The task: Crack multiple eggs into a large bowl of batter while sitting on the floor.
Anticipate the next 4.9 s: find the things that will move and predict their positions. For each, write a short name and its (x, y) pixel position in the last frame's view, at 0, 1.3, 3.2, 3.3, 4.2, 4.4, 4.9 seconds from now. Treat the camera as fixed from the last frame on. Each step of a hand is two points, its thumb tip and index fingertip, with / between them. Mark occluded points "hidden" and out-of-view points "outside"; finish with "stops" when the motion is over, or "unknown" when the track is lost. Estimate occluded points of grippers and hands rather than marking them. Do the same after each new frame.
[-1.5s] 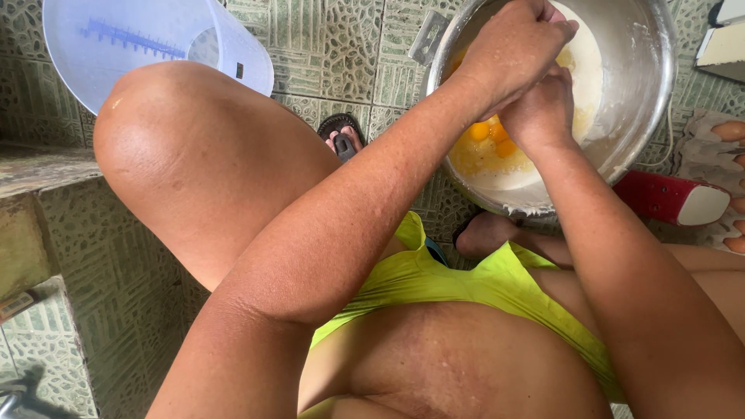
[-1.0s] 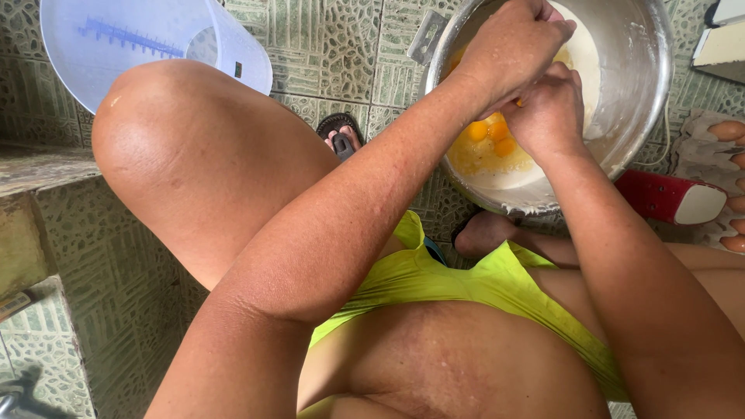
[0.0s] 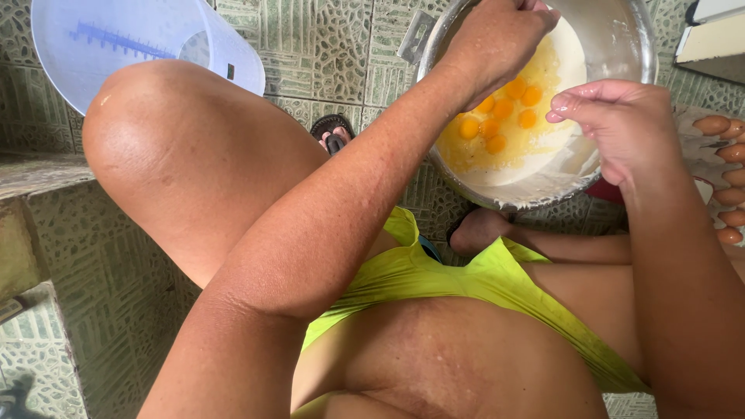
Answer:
left hand: (549, 19)/(531, 32) (547, 43)/(535, 48) (512, 173)/(516, 175) (518, 166)/(523, 171) (513, 190)/(516, 185) (513, 194)/(516, 188) (516, 196)/(517, 190)
right hand: (552, 101)/(560, 100) (684, 46)/(575, 81) unknown

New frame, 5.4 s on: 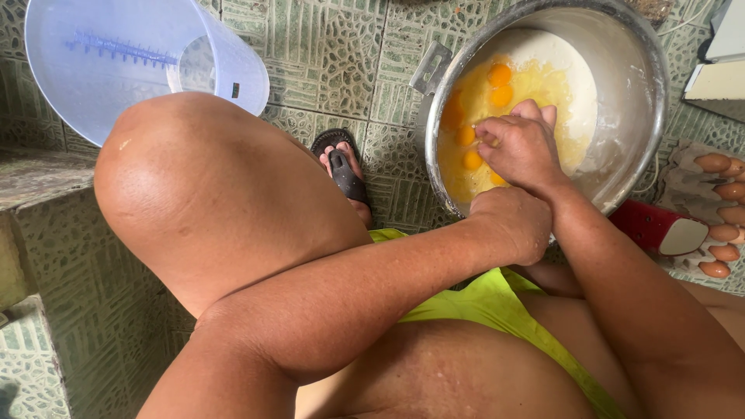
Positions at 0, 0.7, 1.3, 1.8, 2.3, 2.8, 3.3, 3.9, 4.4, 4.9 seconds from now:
left hand: (522, 237)/(521, 230) (525, 237)/(526, 231) (519, 235)/(520, 228) (524, 235)/(525, 229) (524, 238)/(523, 230) (516, 237)/(522, 230) (515, 235)/(517, 231) (599, 158)/(591, 160) (605, 191)/(602, 180) (630, 186)/(650, 177)
right hand: (485, 143)/(481, 137) (477, 143)/(480, 149) (482, 144)/(482, 143) (475, 150)/(474, 137) (470, 144)/(471, 145) (481, 144)/(479, 146) (509, 157)/(515, 144) (694, 161)/(642, 167) (698, 180)/(615, 161) (728, 181)/(636, 157)

